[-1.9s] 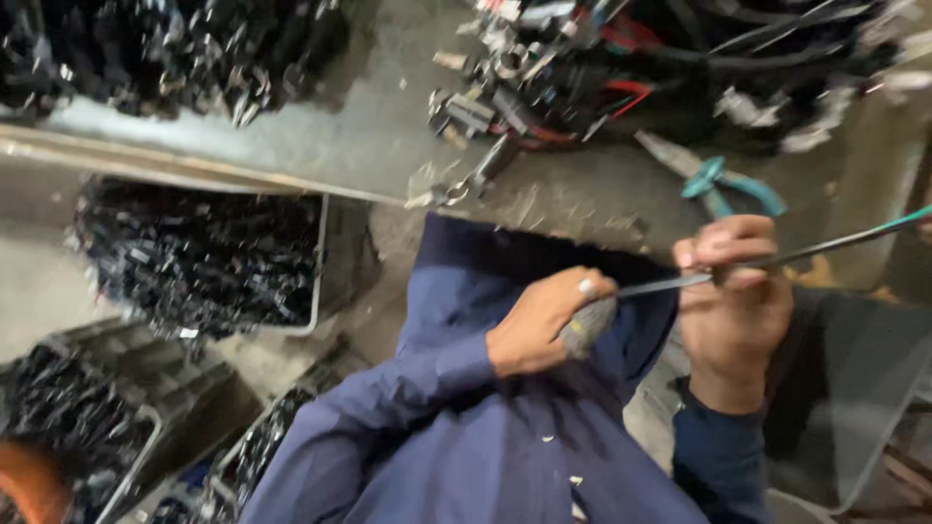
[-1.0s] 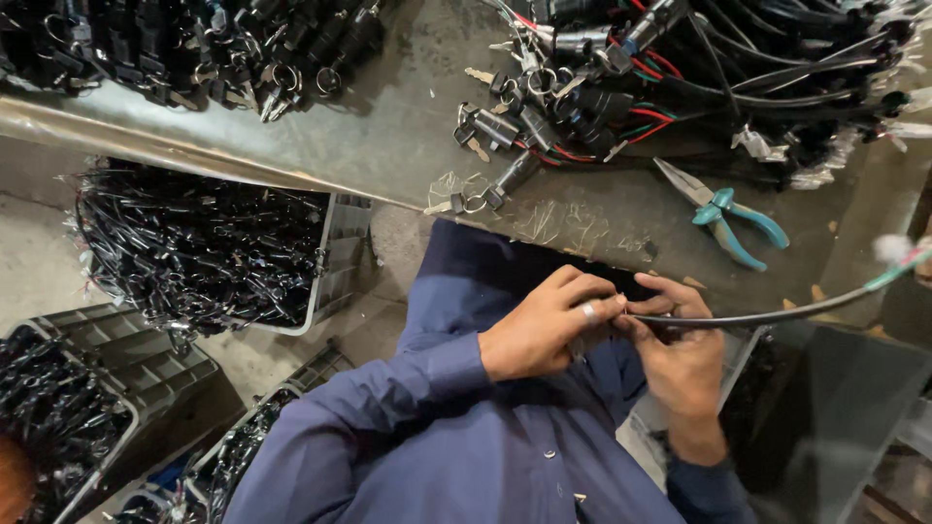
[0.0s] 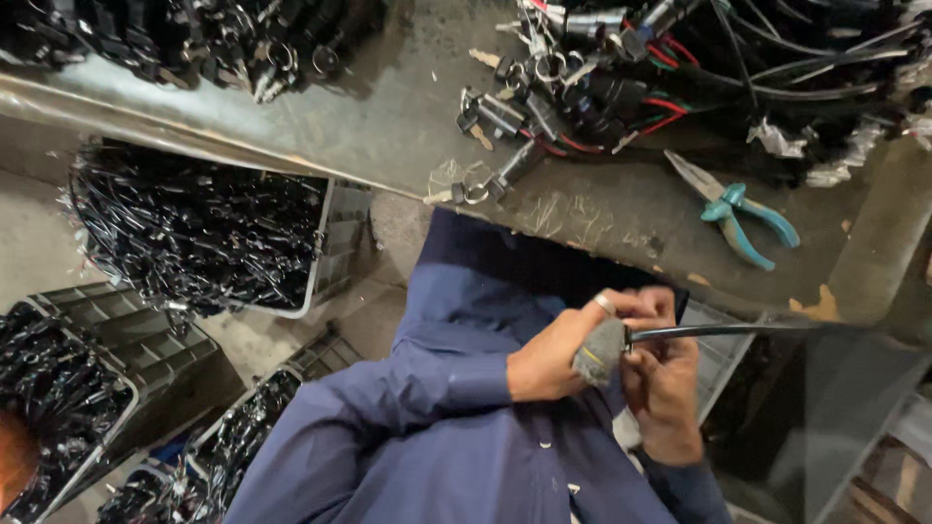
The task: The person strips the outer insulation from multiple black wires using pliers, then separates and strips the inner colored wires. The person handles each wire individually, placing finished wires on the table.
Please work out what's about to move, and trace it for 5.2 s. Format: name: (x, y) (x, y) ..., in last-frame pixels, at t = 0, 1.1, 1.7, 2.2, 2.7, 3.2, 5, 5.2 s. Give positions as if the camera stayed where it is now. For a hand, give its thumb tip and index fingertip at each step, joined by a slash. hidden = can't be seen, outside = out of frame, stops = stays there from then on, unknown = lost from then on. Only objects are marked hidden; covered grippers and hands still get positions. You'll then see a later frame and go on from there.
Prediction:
teal-handled needle-nose pliers: (727, 205) (631, 321) (625, 307) (619, 311) (608, 313) (595, 324) (679, 315) (639, 313)
ignition switch with black cable: (684, 332) (691, 298) (636, 224) (629, 237) (647, 259) (655, 265) hidden hidden
left hand: (631, 350)/(645, 300) (602, 296)/(617, 263) (573, 302)/(583, 257) (568, 295)/(570, 271) (549, 277)/(555, 254) (564, 310)/(580, 272) unknown
right hand: (628, 345)/(626, 318) (622, 346)/(630, 299) (631, 331)/(633, 279) (630, 332)/(620, 290) (600, 327)/(612, 306) (583, 333)/(589, 304) (640, 321)/(647, 303) (613, 335)/(615, 303)

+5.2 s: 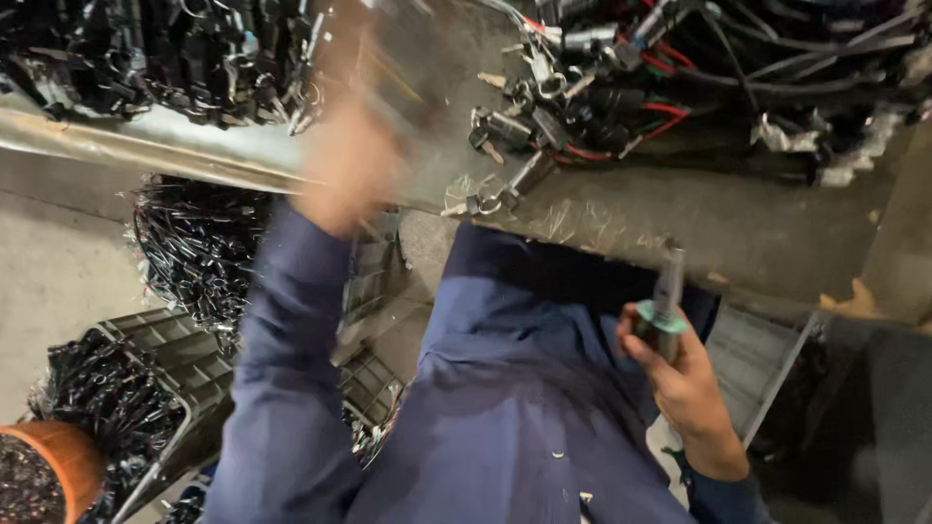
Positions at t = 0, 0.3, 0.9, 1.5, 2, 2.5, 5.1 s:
teal-handled needle-nose pliers: (661, 317) (644, 321) (673, 344) (643, 338) (645, 335) (633, 322) (734, 185)
ignition switch with black cable: hidden (675, 225) (719, 296) (661, 249) (679, 267) (657, 249) hidden
right hand: (635, 341)/(636, 308) (624, 343)/(633, 294) (655, 336)/(660, 315) (653, 362)/(654, 323) (628, 332)/(640, 312) (625, 325)/(620, 305) (723, 341)/(690, 272)

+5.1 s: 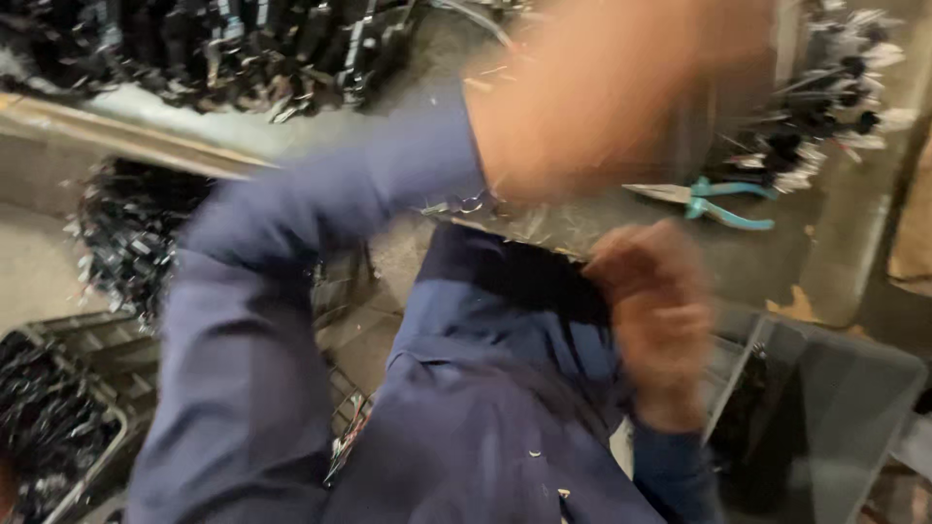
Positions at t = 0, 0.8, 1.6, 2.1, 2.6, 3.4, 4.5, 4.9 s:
ignition switch with black cable: hidden (677, 312) (681, 298) (680, 283) (659, 296) (656, 298) (712, 272) (632, 174)
left hand: (656, 177)/(728, 110) (591, 339)/(616, 314) (594, 324)/(617, 301) (591, 323)/(615, 296) (589, 272)/(609, 286) (601, 311)/(607, 267) (609, 296)/(609, 248) (569, 232)/(568, 214)
right hand: (689, 308)/(662, 248) (908, 299)/(847, 278) (829, 263)/(765, 254) (784, 270)/(723, 276) (646, 307)/(652, 290) (632, 298)/(625, 292) (603, 297)/(607, 269) (679, 228)/(729, 202)

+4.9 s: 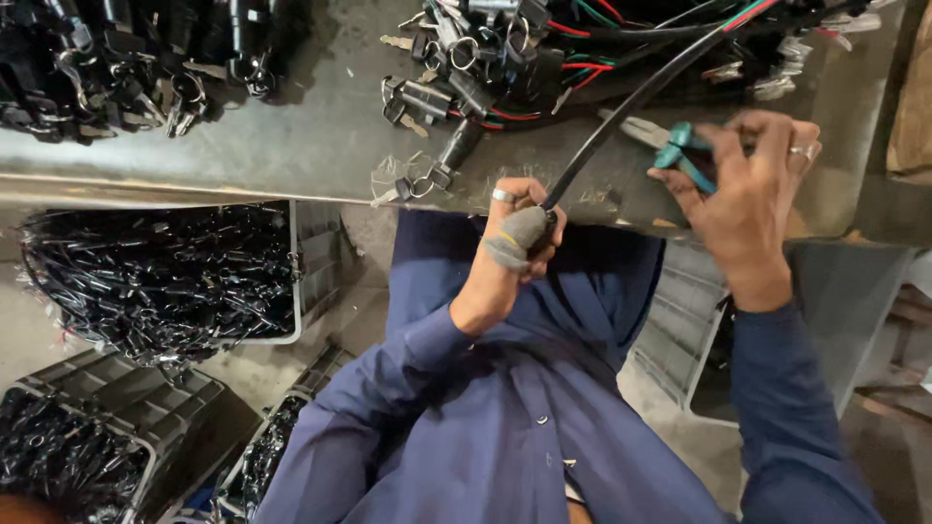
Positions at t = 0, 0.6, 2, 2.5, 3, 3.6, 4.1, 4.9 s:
teal-handled needle-nose pliers: (674, 147) (600, 299) (589, 291) (575, 299) (568, 291) (596, 297) (639, 220) (656, 136)
ignition switch with black cable: (594, 143) (654, 284) (613, 215) (604, 216) (607, 212) (636, 248) (224, 62) hidden
left hand: (539, 221)/(534, 200) (555, 302)/(574, 257) (529, 256)/(527, 242) (517, 272)/(522, 229) (519, 267)/(526, 222) (567, 325)/(595, 282) (334, 143)/(283, 82) (503, 23)/outside
right hand: (657, 186)/(707, 146) (603, 316)/(595, 278) (590, 306)/(595, 284) (562, 322)/(563, 288) (551, 312)/(555, 273) (562, 299)/(571, 281) (615, 234)/(633, 201) (577, 222)/(574, 197)

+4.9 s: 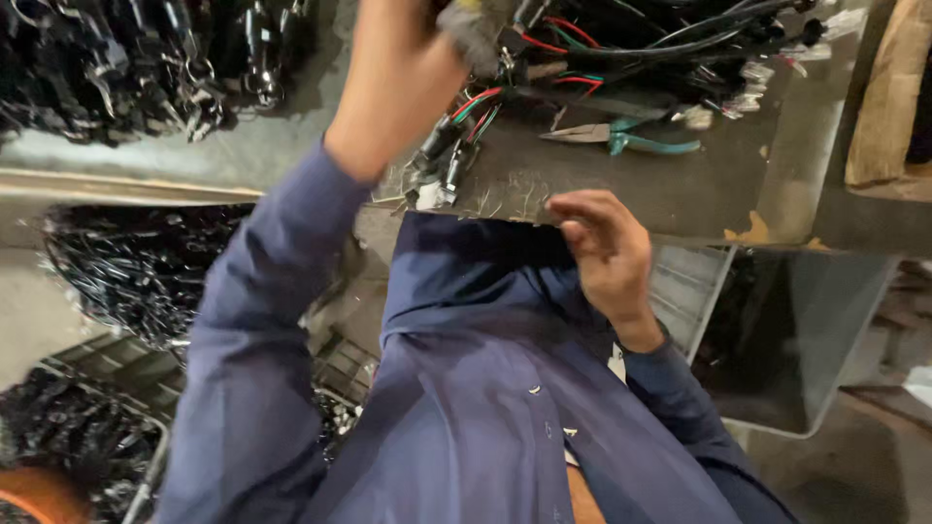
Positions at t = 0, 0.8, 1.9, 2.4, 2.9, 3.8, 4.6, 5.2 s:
teal-handled needle-nose pliers: (619, 137) (619, 137) (619, 137) (619, 137) (619, 137) (619, 137) (630, 147) (599, 275)
ignition switch with black cable: (502, 29) (697, 242) (648, 231) (662, 245) (622, 193) (669, 236) (599, 179) (627, 237)
left hand: (487, 30)/outside (596, 300)/(620, 256) (551, 269)/(561, 219) (558, 276)/(577, 232) (552, 232)/(550, 199) (592, 275)/(591, 225) (540, 219)/(532, 210) (554, 272)/(560, 232)
right hand: (560, 217)/(558, 194) outside/(842, 190) (571, 232)/(589, 230) (575, 262)/(583, 245) (587, 244)/(586, 210) (572, 271)/(579, 260) (628, 165)/(671, 122) (600, 299)/(599, 252)

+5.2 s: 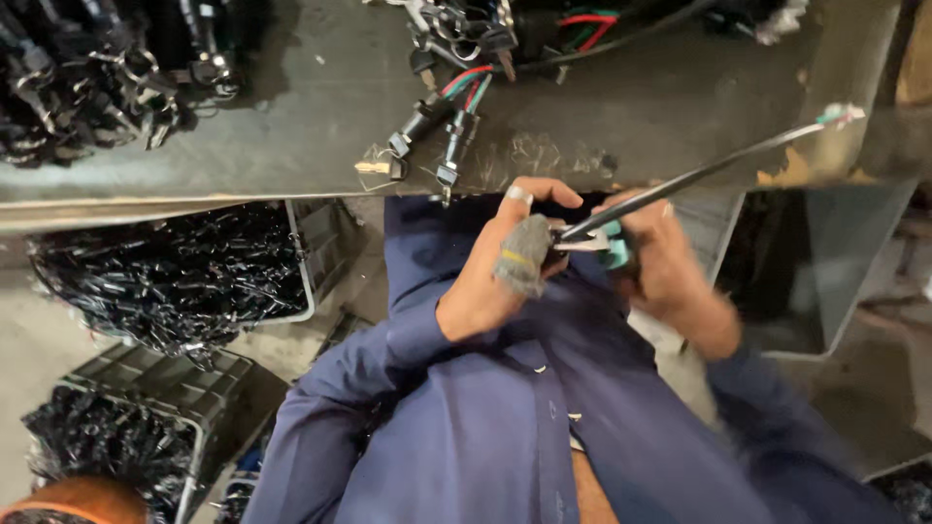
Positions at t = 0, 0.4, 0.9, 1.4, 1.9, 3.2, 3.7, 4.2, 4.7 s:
teal-handled needle-nose pliers: (612, 245) (615, 222) (595, 226) (586, 228) (577, 233) (578, 244) (607, 243) (630, 104) (661, 76)
ignition switch with black cable: (641, 199) (598, 163) (583, 134) (573, 140) (569, 141) (609, 185) (420, 227) hidden hidden
ignition switch with black cable: (502, 67) (502, 67) (502, 67) (502, 67) (502, 67) (502, 67) (502, 67) (451, 74) (653, 205)
left hand: (561, 244)/(565, 199) (557, 252)/(560, 197) (548, 231)/(542, 212) (541, 227)/(533, 207) (510, 220)/(507, 197) (559, 289)/(577, 215) (427, 236)/(408, 165) (402, 129)/(421, 68) (581, 257)/(594, 224)
right hand: (612, 267)/(609, 217) (619, 243)/(601, 191) (623, 258)/(601, 211) (597, 258)/(576, 210) (581, 244)/(578, 219) (548, 256)/(541, 226) (597, 240)/(596, 214) (653, 153)/(648, 121) outside/(878, 76)

